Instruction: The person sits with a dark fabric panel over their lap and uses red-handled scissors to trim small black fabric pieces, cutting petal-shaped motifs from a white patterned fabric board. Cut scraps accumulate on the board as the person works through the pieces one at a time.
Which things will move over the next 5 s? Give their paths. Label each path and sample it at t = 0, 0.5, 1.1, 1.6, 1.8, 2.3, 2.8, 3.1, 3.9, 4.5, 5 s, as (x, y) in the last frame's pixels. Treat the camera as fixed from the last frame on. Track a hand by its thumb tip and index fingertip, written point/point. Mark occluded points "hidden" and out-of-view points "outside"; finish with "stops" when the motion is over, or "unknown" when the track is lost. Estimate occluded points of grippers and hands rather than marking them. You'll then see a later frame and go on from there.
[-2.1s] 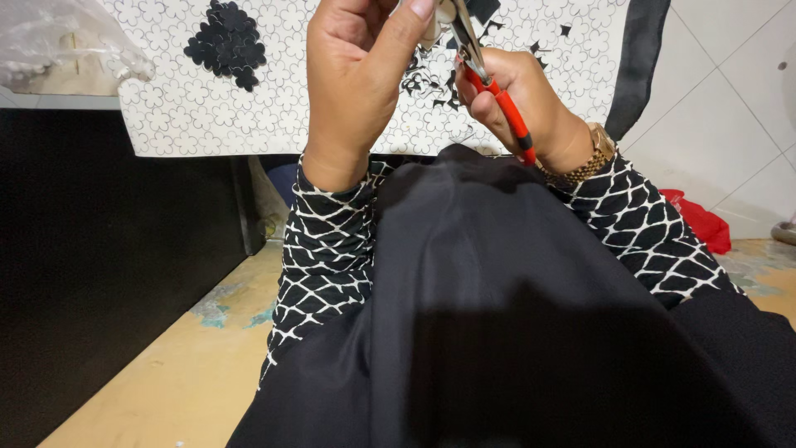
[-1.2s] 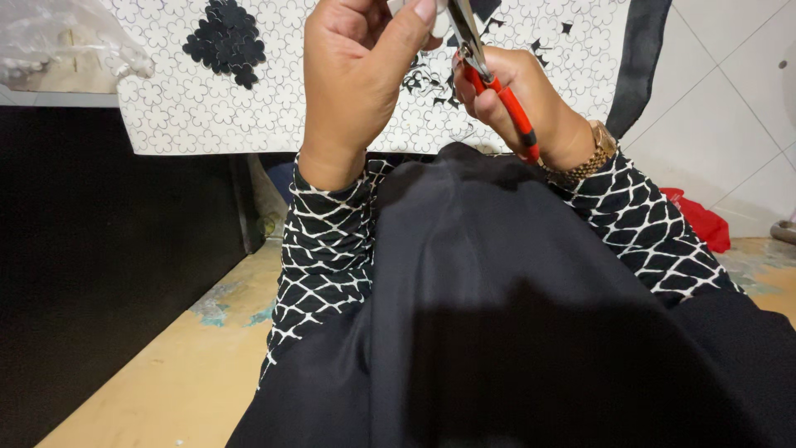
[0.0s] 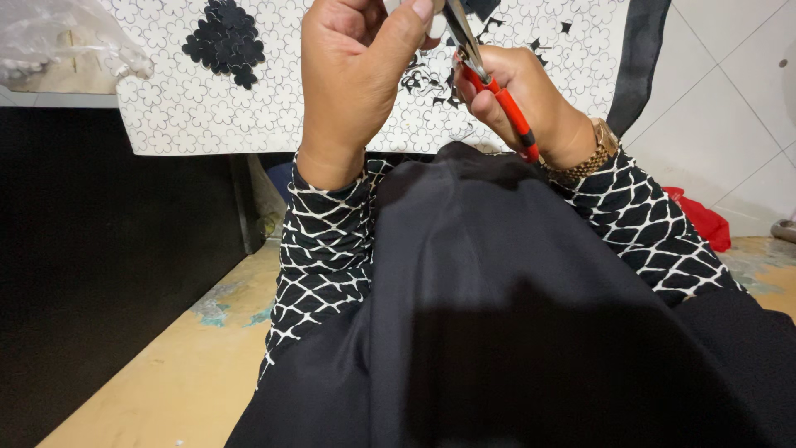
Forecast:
small flower-shaped fabric piece: (422, 10) (422, 10) (416, 6) (426, 3) (422, 3) (414, 2) hidden hidden (434, 4) (439, 6) (430, 5)
left hand: (418, 5)/outside outside (424, 10)/outside (415, 1)/outside (415, 0)/(408, 3) (429, 7)/outside outside/(427, 4) outside/(424, 1) (416, 3)/outside (417, 8)/(411, 5) (411, 9)/(405, 3)

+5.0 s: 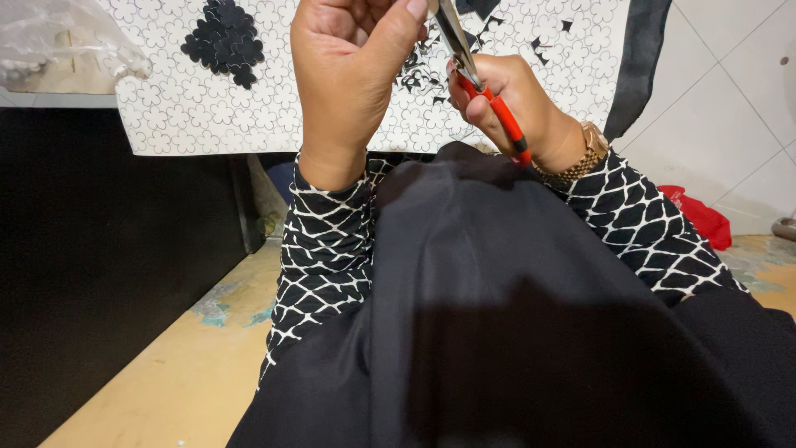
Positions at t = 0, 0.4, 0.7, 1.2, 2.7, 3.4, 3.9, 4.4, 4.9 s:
small flower-shaped fabric piece: (430, 4) (435, 4) (435, 11) (445, 13) (455, 7) (439, 15) (431, 17) (423, 14) (415, 11)
left hand: (412, 8)/(406, 2) (428, 15)/(426, 6) (437, 27)/(440, 9) (433, 11)/(435, 14) (437, 6)/(439, 5) (419, 9)/(422, 8) (417, 10)/(417, 5) (405, 3)/(408, 9) outside
right hand: (475, 112)/(469, 110) (483, 112)/(462, 105) (494, 111)/(462, 107) (497, 108)/(455, 99) (476, 104)/(470, 103) (471, 106)/(470, 104) (468, 104)/(470, 107) stops

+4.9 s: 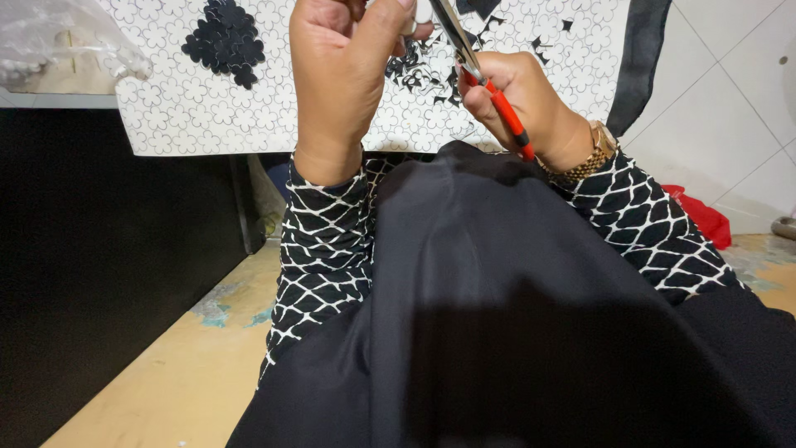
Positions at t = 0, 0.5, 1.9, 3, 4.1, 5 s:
left hand: outside outside/(411, 4) (425, 4)/outside (430, 1)/outside outside (409, 9)/(421, 4)
right hand: (466, 99)/(473, 107) (471, 105)/(473, 108) (474, 109)/(465, 103) (475, 109)/(467, 103) (476, 111)/(475, 109) (473, 118)/(469, 114)

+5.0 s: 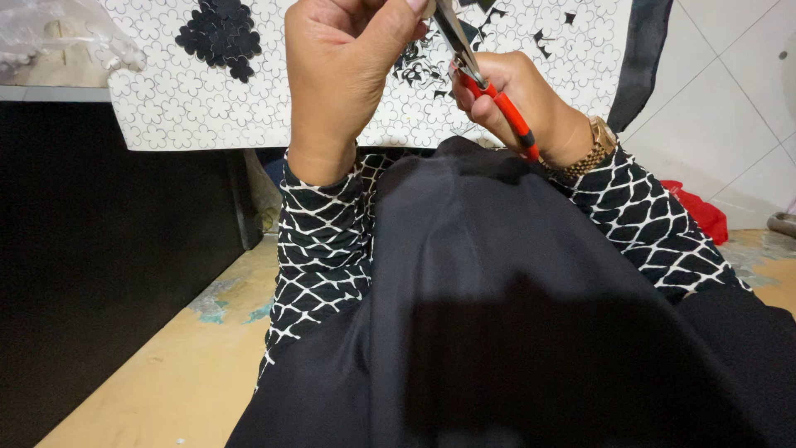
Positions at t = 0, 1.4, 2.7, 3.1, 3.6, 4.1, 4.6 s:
small flower-shaped fabric piece: (428, 6) (456, 10) (450, 11) (447, 11) (435, 11) (421, 8) hidden
left hand: outside (439, 8)/(443, 16) (443, 8)/(445, 22) (430, 5)/(434, 12) outside/(423, 1) outside/(408, 10) outside
right hand: (475, 112)/(470, 108) (506, 104)/(441, 80) (487, 102)/(474, 100) (481, 101)/(477, 101) (479, 97)/(470, 98) (473, 97)/(477, 104) (478, 95)/(467, 93)

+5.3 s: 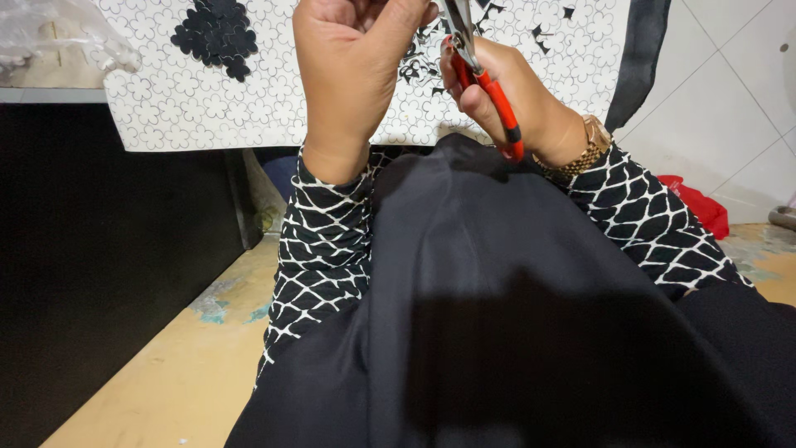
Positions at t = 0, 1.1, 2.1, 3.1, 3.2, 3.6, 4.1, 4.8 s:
small flower-shaped fabric piece: hidden hidden hidden (428, 5) (435, 7) (439, 4) (448, 8) (441, 7)
left hand: outside outside outside outside outside/(411, 12) outside/(422, 3) (442, 10)/(440, 17) (433, 8)/(435, 11)
right hand: (470, 103)/(457, 89) (469, 97)/(465, 91) (466, 102)/(468, 100) (469, 106)/(455, 94) (474, 107)/(457, 95) (479, 104)/(449, 90) (491, 106)/(449, 93) (497, 104)/(437, 74)

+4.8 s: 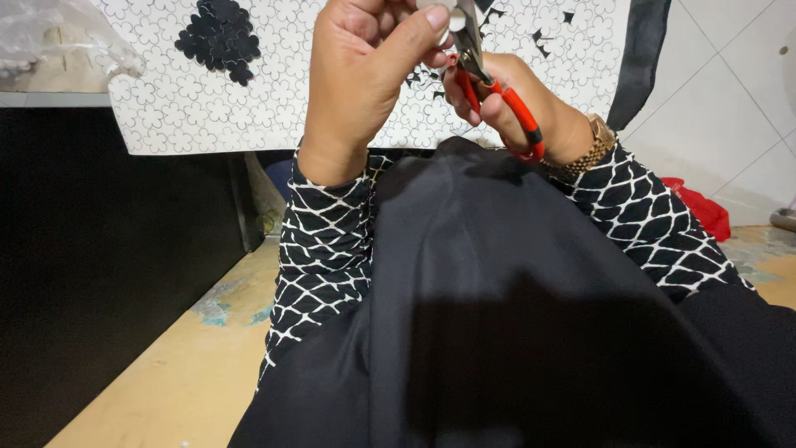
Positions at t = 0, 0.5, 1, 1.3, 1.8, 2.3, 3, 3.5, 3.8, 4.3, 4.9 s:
small flower-shaped fabric piece: (443, 12) (449, 13) (458, 14) (458, 12) (461, 8) (454, 8) (434, 6) (419, 8) (418, 5) (421, 9) (403, 10)
left hand: (434, 14)/(436, 16) (429, 8)/outside (441, 14)/(444, 14) (441, 12)/(444, 5) (446, 2)/(448, 1) outside outside outside/(402, 6) outside outside outside
right hand: (499, 108)/(439, 78) (496, 110)/(451, 91) (491, 104)/(454, 95) (487, 105)/(453, 94) (479, 94)/(449, 90) (480, 89)/(459, 95) (475, 93)/(467, 100) (467, 96)/(466, 104) stops

